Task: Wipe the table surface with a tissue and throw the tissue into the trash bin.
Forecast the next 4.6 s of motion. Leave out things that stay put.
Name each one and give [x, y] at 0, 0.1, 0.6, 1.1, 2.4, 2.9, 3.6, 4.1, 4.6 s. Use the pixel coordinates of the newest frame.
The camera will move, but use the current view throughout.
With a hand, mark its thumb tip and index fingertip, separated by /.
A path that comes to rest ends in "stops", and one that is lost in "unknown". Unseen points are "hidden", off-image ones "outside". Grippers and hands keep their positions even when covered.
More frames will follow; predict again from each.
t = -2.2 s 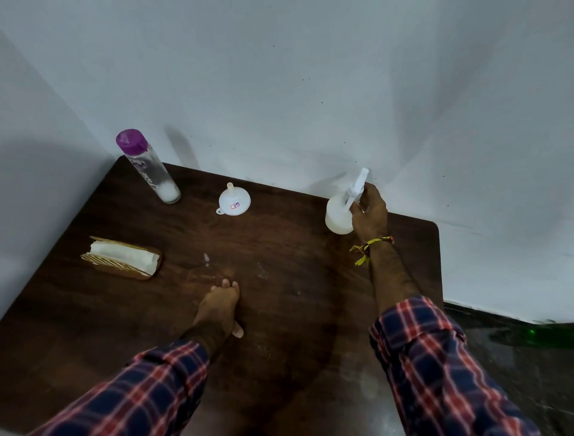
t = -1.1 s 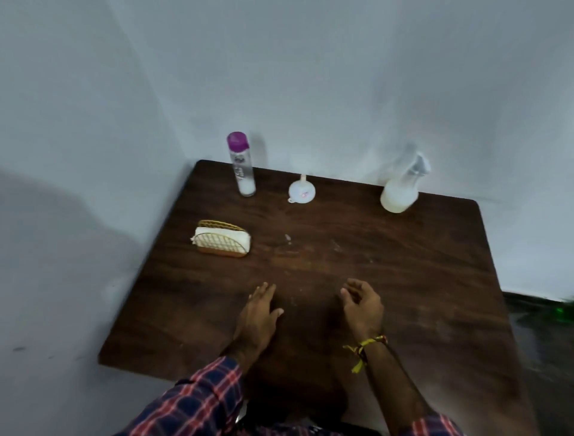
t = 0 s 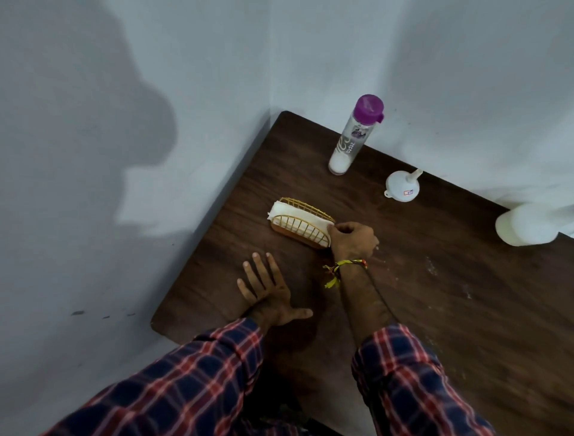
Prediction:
white folded tissue: [316, 221] [315, 221] [321, 221] [336, 223] [416, 251] [383, 247] [398, 292] [410, 329] [436, 345]
left hand: [315, 314]/[265, 256] [314, 314]/[265, 256] [314, 314]/[264, 256] [314, 314]/[264, 256] [353, 288]/[318, 257] [354, 289]/[317, 262] [347, 280]/[322, 259] [345, 311]/[333, 282] [373, 332]/[366, 301]
right hand: [333, 221]/[337, 224] [330, 223]/[333, 225] [340, 221]/[344, 221] [349, 215]/[356, 204] [447, 258]/[457, 248] [365, 264]/[374, 253] unknown

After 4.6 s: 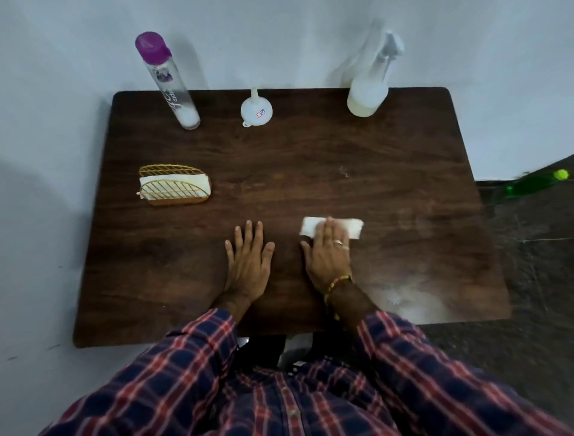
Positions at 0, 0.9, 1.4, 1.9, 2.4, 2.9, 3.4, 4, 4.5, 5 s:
white folded tissue: [331, 227] [306, 168] [323, 159] [332, 183] [339, 245] [331, 259] [264, 272] [307, 282] [311, 281] [415, 275]
left hand: [269, 243]/[258, 223] [270, 206]/[255, 193] [272, 209]/[254, 194] [273, 209]/[253, 193] [272, 208]/[253, 194] [259, 245]/[246, 224] [203, 283]/[191, 261] [261, 284]/[253, 262] [268, 297]/[258, 271] [322, 272]/[314, 250]
right hand: [308, 246]/[327, 236] [287, 185]/[299, 169] [301, 176]/[315, 162] [312, 204]/[321, 185] [324, 271]/[334, 248] [312, 280]/[325, 260] [255, 304]/[266, 277] [333, 280]/[330, 268] [330, 279]/[335, 279] [425, 266]/[426, 263]

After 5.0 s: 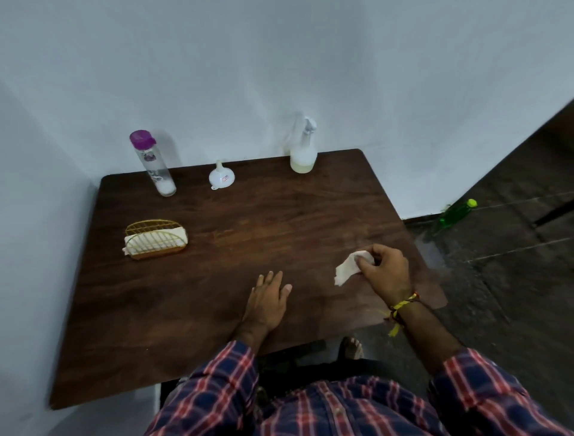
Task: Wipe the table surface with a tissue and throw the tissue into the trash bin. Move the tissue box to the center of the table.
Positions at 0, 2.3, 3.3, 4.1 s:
white folded tissue: [352, 266] [392, 226] hidden hidden
left hand: [288, 284]/[280, 270] [397, 210]/[387, 198] [240, 252]/[238, 243] [218, 295]/[190, 268]
right hand: [357, 258]/[357, 256] [393, 235]/[393, 238] [301, 237]/[301, 237] [161, 244]/[160, 210]

